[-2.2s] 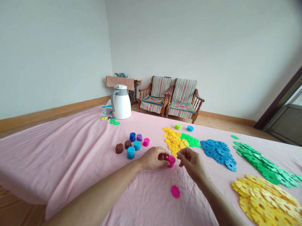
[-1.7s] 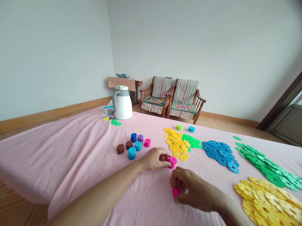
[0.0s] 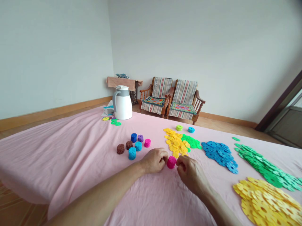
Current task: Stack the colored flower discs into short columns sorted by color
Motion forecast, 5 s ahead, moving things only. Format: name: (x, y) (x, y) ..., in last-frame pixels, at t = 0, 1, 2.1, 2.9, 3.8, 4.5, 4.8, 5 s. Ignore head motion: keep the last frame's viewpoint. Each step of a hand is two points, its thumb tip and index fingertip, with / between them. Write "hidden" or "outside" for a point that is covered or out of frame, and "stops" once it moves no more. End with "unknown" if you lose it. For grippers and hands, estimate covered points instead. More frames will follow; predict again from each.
stack of magenta flower discs: (171, 163) (171, 162) (163, 158) (163, 159) (163, 159) (158, 156) (152, 153) (149, 151)
left hand: (162, 162)/(166, 165) (156, 147)/(161, 149) (156, 149)/(163, 145) (155, 156)/(163, 149) (152, 141)/(156, 137) (141, 129)/(142, 127) stops
right hand: (182, 166)/(179, 169) (177, 167)/(175, 156) (169, 163)/(165, 153) (171, 165)/(166, 155) (170, 166)/(167, 156) (165, 161)/(162, 153) (159, 158)/(156, 150) (156, 156)/(153, 149)

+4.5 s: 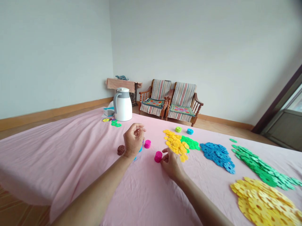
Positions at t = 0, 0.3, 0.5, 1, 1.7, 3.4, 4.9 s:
stack of magenta flower discs: (158, 157) (153, 153) (149, 152) (147, 151) stops
pile of small yellow flower discs: (176, 144) (176, 144) (176, 144) (176, 144) (176, 144) (175, 153) (173, 159)
left hand: (142, 130)/(143, 128) (142, 131)/(144, 128) (143, 131)/(145, 128) (145, 133)/(148, 130) (165, 160)/(172, 157) unknown
right hand: (165, 162)/(162, 154) (160, 159)/(156, 151) (156, 157)/(153, 150) (153, 156)/(150, 149) (193, 151)/(192, 150) (192, 152)/(188, 150) (195, 154)/(191, 147)

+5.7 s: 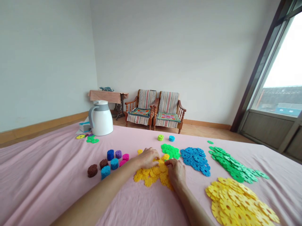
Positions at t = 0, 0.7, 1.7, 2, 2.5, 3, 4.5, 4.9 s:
pile of small yellow flower discs: (153, 173) (156, 174) (154, 172) (157, 183) (157, 184) (155, 189) (154, 193) (153, 192)
left hand: (158, 164)/(160, 162) (160, 159)/(165, 159) (150, 161)/(152, 161) (152, 167)/(156, 168) (153, 164)/(155, 163) (151, 182)/(152, 169) (149, 183)/(150, 170) (146, 201)/(143, 209)
right hand: (172, 165)/(166, 164) (174, 164)/(170, 162) (167, 167)/(160, 162) (169, 168)/(160, 166) (172, 166)/(164, 163) (160, 173)/(153, 166) (159, 177)/(155, 170) (151, 164)/(149, 158)

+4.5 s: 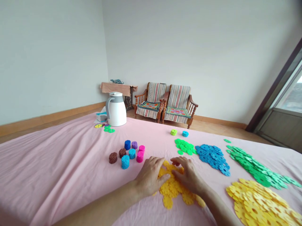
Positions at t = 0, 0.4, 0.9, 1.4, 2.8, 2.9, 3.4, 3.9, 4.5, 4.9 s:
pile of small yellow flower discs: (173, 184) (164, 180) stops
yellow flower disc: hidden hidden hidden (165, 160) (159, 153) (159, 153) hidden hidden hidden hidden
yellow flower disc: hidden hidden hidden hidden (173, 166) (172, 166) (159, 153) (158, 153) hidden hidden
left hand: (168, 175)/(168, 162) (166, 191)/(163, 198) (148, 182)/(147, 188) (144, 181)/(144, 189) stops
right hand: (176, 170)/(172, 163) (167, 157)/(165, 150) (167, 157)/(165, 157) (167, 158)/(167, 158) (176, 168)/(174, 166) (175, 165)/(174, 165) (163, 152)/(162, 153) (163, 160)/(162, 159) (163, 154)/(164, 154) (162, 151)/(162, 152)

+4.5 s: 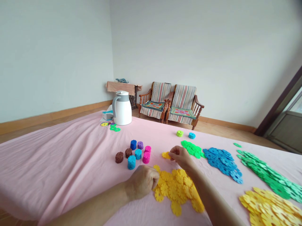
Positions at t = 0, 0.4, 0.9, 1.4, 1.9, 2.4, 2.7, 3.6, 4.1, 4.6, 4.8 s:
yellow flower disc: hidden hidden hidden hidden hidden hidden hidden hidden (164, 176) (166, 171) (167, 156)
right hand: (169, 156)/(170, 156) (168, 153)/(168, 153) (168, 153)/(169, 151) (166, 156)/(165, 150) (172, 159)/(169, 151) (171, 158)/(168, 150) (169, 159)/(161, 153) (167, 171)/(164, 169) (169, 182)/(164, 173) (170, 171)/(170, 170) (170, 155)/(171, 155)

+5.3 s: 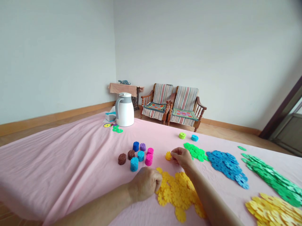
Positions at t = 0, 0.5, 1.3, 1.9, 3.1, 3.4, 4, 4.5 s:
right hand: (172, 154)/(172, 155) (172, 154)/(173, 156) (173, 152)/(173, 153) (173, 156)/(169, 149) (173, 161)/(169, 150) (176, 161)/(171, 151) (175, 159)/(170, 150) (201, 179)/(196, 174)

